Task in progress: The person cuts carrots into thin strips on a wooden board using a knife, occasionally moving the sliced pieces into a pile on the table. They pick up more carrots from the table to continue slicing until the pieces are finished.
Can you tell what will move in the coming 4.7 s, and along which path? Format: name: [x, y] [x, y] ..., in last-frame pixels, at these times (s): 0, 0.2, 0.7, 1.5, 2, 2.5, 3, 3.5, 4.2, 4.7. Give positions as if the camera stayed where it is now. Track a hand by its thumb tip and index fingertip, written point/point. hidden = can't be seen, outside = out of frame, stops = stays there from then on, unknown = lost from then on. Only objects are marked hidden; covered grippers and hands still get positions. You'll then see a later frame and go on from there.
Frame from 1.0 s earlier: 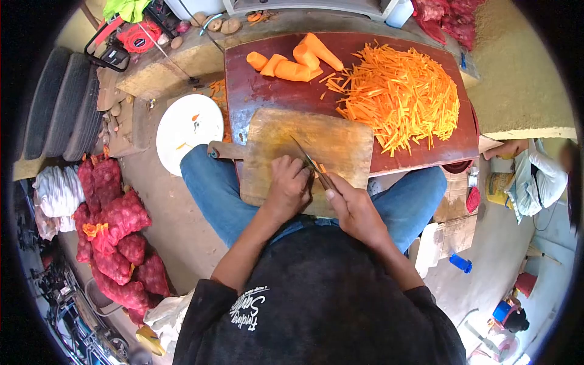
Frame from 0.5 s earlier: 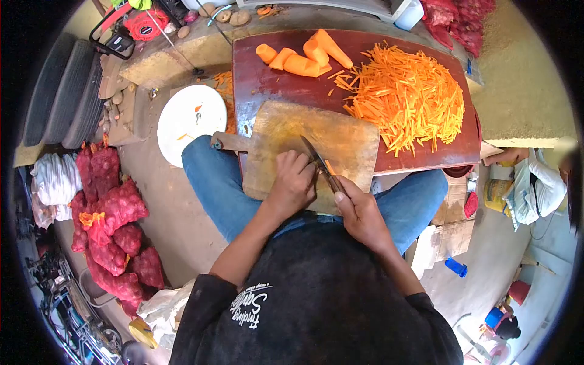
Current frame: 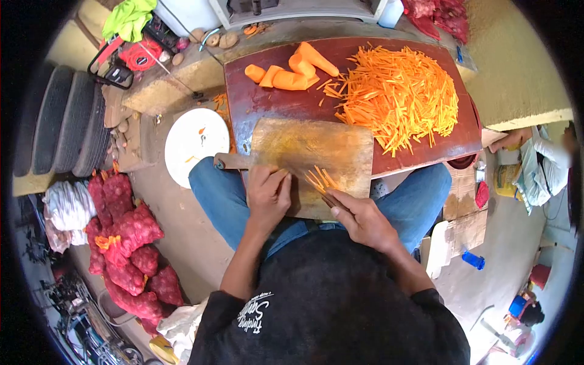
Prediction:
knife with patterned blade: [310, 182] [330, 170] [353, 148] [373, 149] [362, 165] [345, 161] [357, 143] [357, 150] [338, 153] [338, 153]
short peeled carrot piece: [255, 73] [255, 73] [255, 73] [255, 73] [255, 73] [255, 73] [255, 73] [255, 73] [254, 71] [267, 119]
small bunch of carrot strips: [319, 179] [338, 167] [360, 134] hidden hidden hidden hidden hidden hidden hidden
left hand: [290, 177]/[286, 173] [287, 186]/[285, 182] [337, 162]/[337, 148] [343, 114]/[337, 93] [337, 145]/[332, 135] [329, 143]/[323, 132] [338, 152]/[323, 125] [323, 139]/[309, 119] [258, 75]/[250, 59] [265, 123]/[256, 115]
right hand: [333, 209]/[328, 190] [355, 194]/[351, 175] [364, 177]/[369, 162] [377, 182]/[382, 162] [367, 200]/[368, 182] [352, 195]/[353, 175] [379, 167]/[372, 156] [371, 177]/[374, 157] [347, 187]/[343, 166] [349, 187]/[344, 167]

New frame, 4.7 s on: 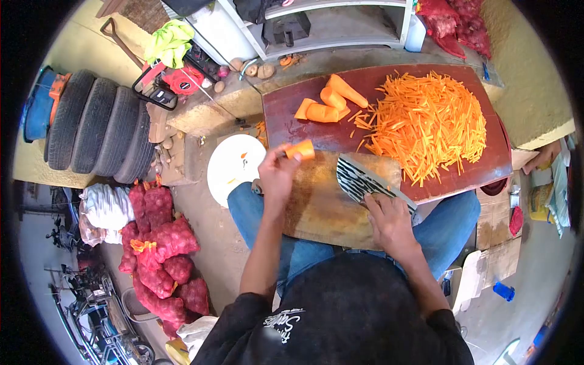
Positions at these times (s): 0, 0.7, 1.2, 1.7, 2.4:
knife with patterned blade: [365, 183] [369, 199] [357, 204] [339, 189] [350, 190]
short peeled carrot piece: [300, 151] [332, 186] [334, 185] [326, 184] [330, 185]
left hand: [298, 154]/[290, 146] [333, 196]/[327, 184] [334, 200]/[335, 186] [330, 196]/[330, 184] [330, 193]/[326, 178]
right hand: [375, 216]/[370, 197] [384, 235]/[388, 213] [378, 240]/[377, 215] [358, 222]/[356, 198] [367, 223]/[365, 195]

